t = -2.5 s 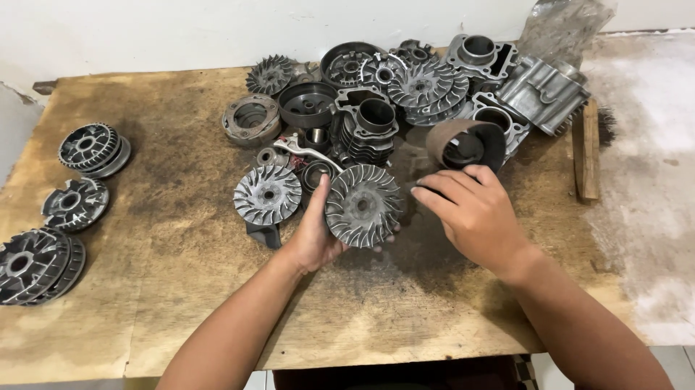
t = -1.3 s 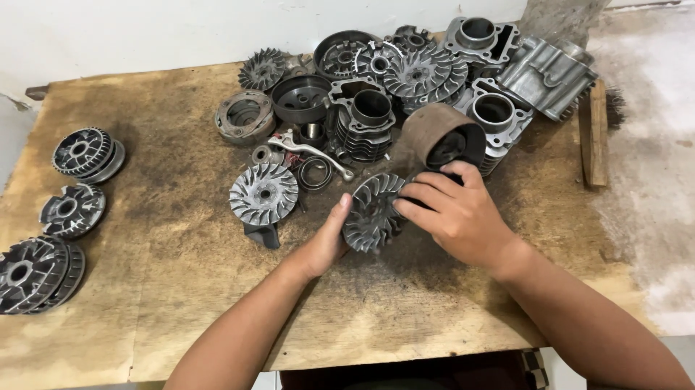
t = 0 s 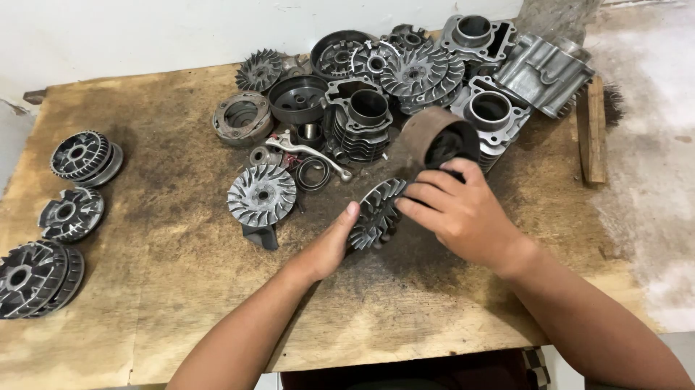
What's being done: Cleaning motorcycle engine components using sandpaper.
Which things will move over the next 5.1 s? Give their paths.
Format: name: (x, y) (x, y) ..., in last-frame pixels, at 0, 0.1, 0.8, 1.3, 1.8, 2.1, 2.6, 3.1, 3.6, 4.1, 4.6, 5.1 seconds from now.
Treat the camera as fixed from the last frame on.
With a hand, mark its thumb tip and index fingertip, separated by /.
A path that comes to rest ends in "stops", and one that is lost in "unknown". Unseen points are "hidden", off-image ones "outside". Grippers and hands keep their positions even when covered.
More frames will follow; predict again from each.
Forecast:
grey finned pulley disc: (377, 214) (376, 214) (365, 202) (371, 209) (371, 213) (373, 213) (374, 214) (376, 215) (372, 210) (370, 208) (376, 213) (376, 213)
roll of sandpaper: (438, 144) (437, 146) (473, 117) (453, 126) (444, 133) (459, 121) (450, 125) (438, 137) (472, 114) (456, 128) (441, 139) (440, 144)
left hand: (351, 206)/(363, 204) (348, 206)/(360, 205) (318, 181)/(364, 173) (321, 186)/(371, 180) (327, 190)/(386, 190) (328, 187)/(388, 192) (333, 192)/(378, 193) (348, 204)/(372, 207) (325, 182)/(374, 183) (331, 183)/(379, 195) (338, 192)/(378, 201) (341, 195)/(380, 207)
right hand: (417, 207)/(401, 203) (417, 203)/(405, 201) (434, 177)/(418, 180) (421, 194)/(401, 192) (411, 205)/(399, 199) (425, 188)/(408, 184) (425, 188)/(411, 193) (418, 203)/(410, 202) (437, 179)/(425, 179) (432, 188)/(415, 187) (424, 190)/(418, 198) (422, 199)/(415, 201)

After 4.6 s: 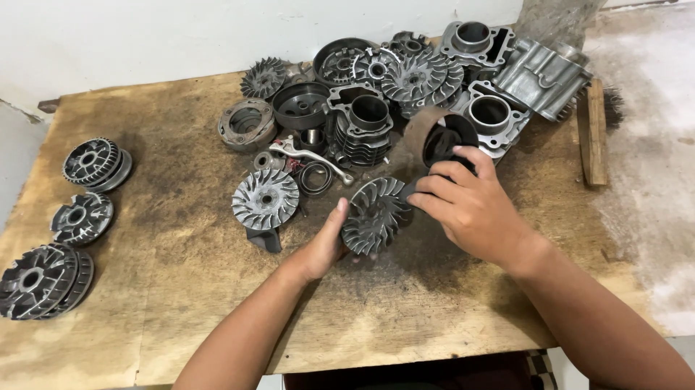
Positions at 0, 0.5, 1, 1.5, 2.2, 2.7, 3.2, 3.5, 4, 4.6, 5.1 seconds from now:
grey finned pulley disc: (377, 216) (377, 216) (379, 217) (379, 216) (370, 207) (378, 213) (365, 202) (367, 205) (372, 209) (377, 213) (378, 220)
roll of sandpaper: (440, 142) (439, 147) (438, 150) (434, 159) (448, 139) (440, 148) (453, 135) (456, 127) (443, 136) (440, 142) (434, 152)
left hand: (339, 195)/(379, 204) (342, 198)/(381, 210) (352, 206)/(380, 220) (354, 205)/(378, 211) (324, 188)/(378, 202) (343, 199)/(379, 220) (316, 180)/(375, 188) (314, 181)/(378, 188) (330, 189)/(378, 192) (334, 193)/(380, 198) (339, 184)/(396, 208)
right hand: (423, 192)/(417, 200) (422, 201)/(414, 203) (423, 203)/(416, 205) (425, 209)/(414, 207) (428, 187)/(418, 194) (427, 198)/(417, 202) (434, 186)/(421, 189) (431, 189)/(413, 192) (425, 198)/(411, 200) stops

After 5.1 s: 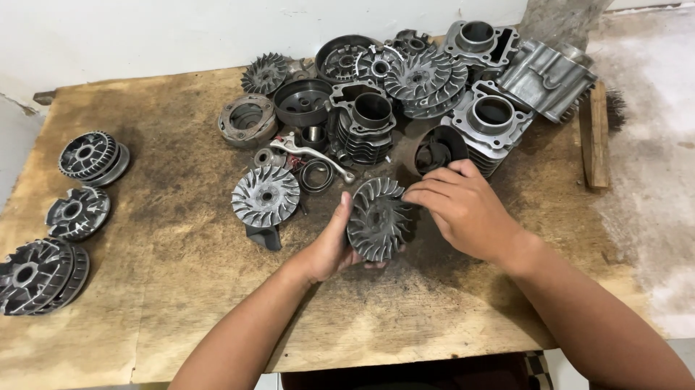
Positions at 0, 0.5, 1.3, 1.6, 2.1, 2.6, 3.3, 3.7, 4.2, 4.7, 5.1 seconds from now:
grey finned pulley disc: (379, 219) (377, 220) (378, 222) (372, 217) (372, 219) (374, 221) (376, 222) (378, 225) (377, 223) (358, 209) (366, 214)
roll of sandpaper: (437, 152) (435, 159) (444, 164) (455, 162) (456, 167) (457, 173) (462, 174) (459, 177) (459, 176) (474, 158) (469, 157)
left hand: (341, 182)/(397, 207) (337, 184)/(394, 210) (341, 190)/(392, 215) (327, 179)/(393, 210) (324, 174)/(392, 217) (332, 178)/(396, 219) (332, 181)/(394, 215) (340, 183)/(396, 210) (335, 181)/(395, 207) (314, 162)/(381, 190) (319, 177)/(381, 197)
right hand: (424, 195)/(411, 198) (426, 205)/(411, 204) (423, 200)/(414, 204) (424, 198)/(411, 197) (433, 196)/(415, 205) (431, 205)/(414, 211) (431, 209)/(416, 211) (425, 212)/(410, 212) (424, 211)/(412, 212) (438, 196)/(422, 199) (438, 198)/(414, 201)

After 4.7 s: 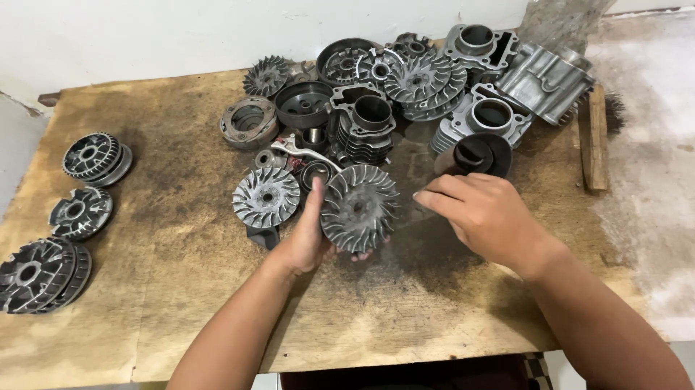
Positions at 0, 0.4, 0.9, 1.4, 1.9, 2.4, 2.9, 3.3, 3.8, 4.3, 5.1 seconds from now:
grey finned pulley disc: (359, 208) (367, 213) (372, 222) (375, 225) (374, 225) (364, 206) (372, 215) (373, 213) (374, 217) (372, 215) (379, 222)
roll of sandpaper: (475, 158) (469, 156) (463, 165) (464, 172) (461, 168) (476, 157) (469, 158) (463, 164) (464, 166) (471, 175) (463, 179)
left hand: (316, 160)/(382, 190) (321, 176)/(382, 197) (332, 181)/(389, 205) (340, 182)/(393, 211) (337, 182)/(388, 212) (317, 171)/(381, 197) (323, 176)/(390, 205) (323, 179)/(390, 204) (332, 180)/(394, 211) (329, 178)/(392, 215) (346, 184)/(398, 226)
right hand: (438, 196)/(423, 198) (438, 197)/(415, 200) (435, 202)/(413, 206) (428, 206)/(416, 213) (426, 212)/(410, 214) (440, 198)/(424, 201) (441, 197)/(417, 203) (436, 200)/(420, 205) (431, 201)/(416, 204) (426, 204)/(409, 202) (420, 212)/(402, 211)

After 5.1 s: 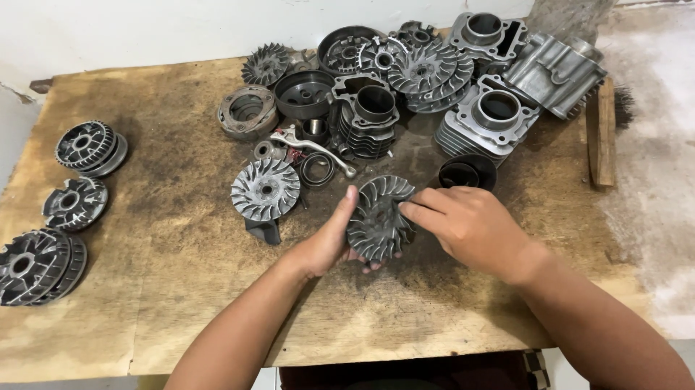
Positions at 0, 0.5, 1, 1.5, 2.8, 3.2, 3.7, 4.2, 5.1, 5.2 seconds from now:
grey finned pulley disc: (380, 218) (378, 213) (355, 198) (365, 205) (359, 200) (367, 208) (370, 215) (378, 222) (366, 215) (369, 219)
roll of sandpaper: (467, 174) (465, 172) (483, 156) (473, 158) (472, 158) (474, 153) (467, 160) (458, 169) (472, 154) (466, 155)
left hand: (347, 179)/(400, 222) (340, 174)/(397, 210) (302, 158)/(375, 192) (319, 162)/(384, 198) (307, 160)/(377, 202) (321, 167)/(384, 209) (329, 170)/(389, 217) (344, 184)/(390, 230) (322, 169)/(380, 218) (323, 169)/(381, 222)
right hand: (422, 208)/(404, 207) (426, 207)/(411, 203) (438, 195)/(417, 194) (437, 192)/(414, 194) (438, 195)/(418, 194) (441, 193)/(419, 194) (435, 196)/(412, 201) (424, 206)/(404, 212) (443, 196)/(418, 200) (441, 197)/(416, 203)

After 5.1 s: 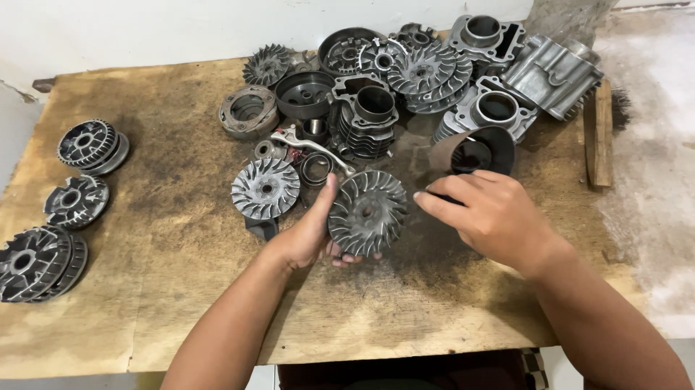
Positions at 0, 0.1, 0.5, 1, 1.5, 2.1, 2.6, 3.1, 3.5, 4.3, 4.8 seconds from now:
grey finned pulley disc: (367, 213) (370, 217) (372, 222) (372, 226) (366, 212) (375, 224) (378, 222) (383, 223) (376, 222) stops
roll of sandpaper: (474, 153) (468, 153) (465, 162) (457, 166) (481, 147) (464, 152) (462, 160) (458, 170) (453, 170) (470, 164) (465, 172)
left hand: (323, 167)/(381, 216) (324, 167)/(382, 220) (335, 173)/(385, 229) (343, 172)/(386, 234) (331, 163)/(383, 216) (343, 176)/(384, 221) (346, 176)/(384, 221) (348, 177)/(392, 227) (346, 173)/(395, 222) (332, 172)/(382, 203) (334, 177)/(383, 221)
right hand: (444, 194)/(419, 198) (442, 195)/(417, 201) (436, 201)/(418, 208) (431, 209)/(412, 210) (446, 196)/(421, 198) (442, 199)/(415, 201) (439, 202)/(419, 207) (425, 208)/(408, 213) (424, 210)/(406, 214) (439, 199)/(419, 207) (428, 205)/(415, 212)

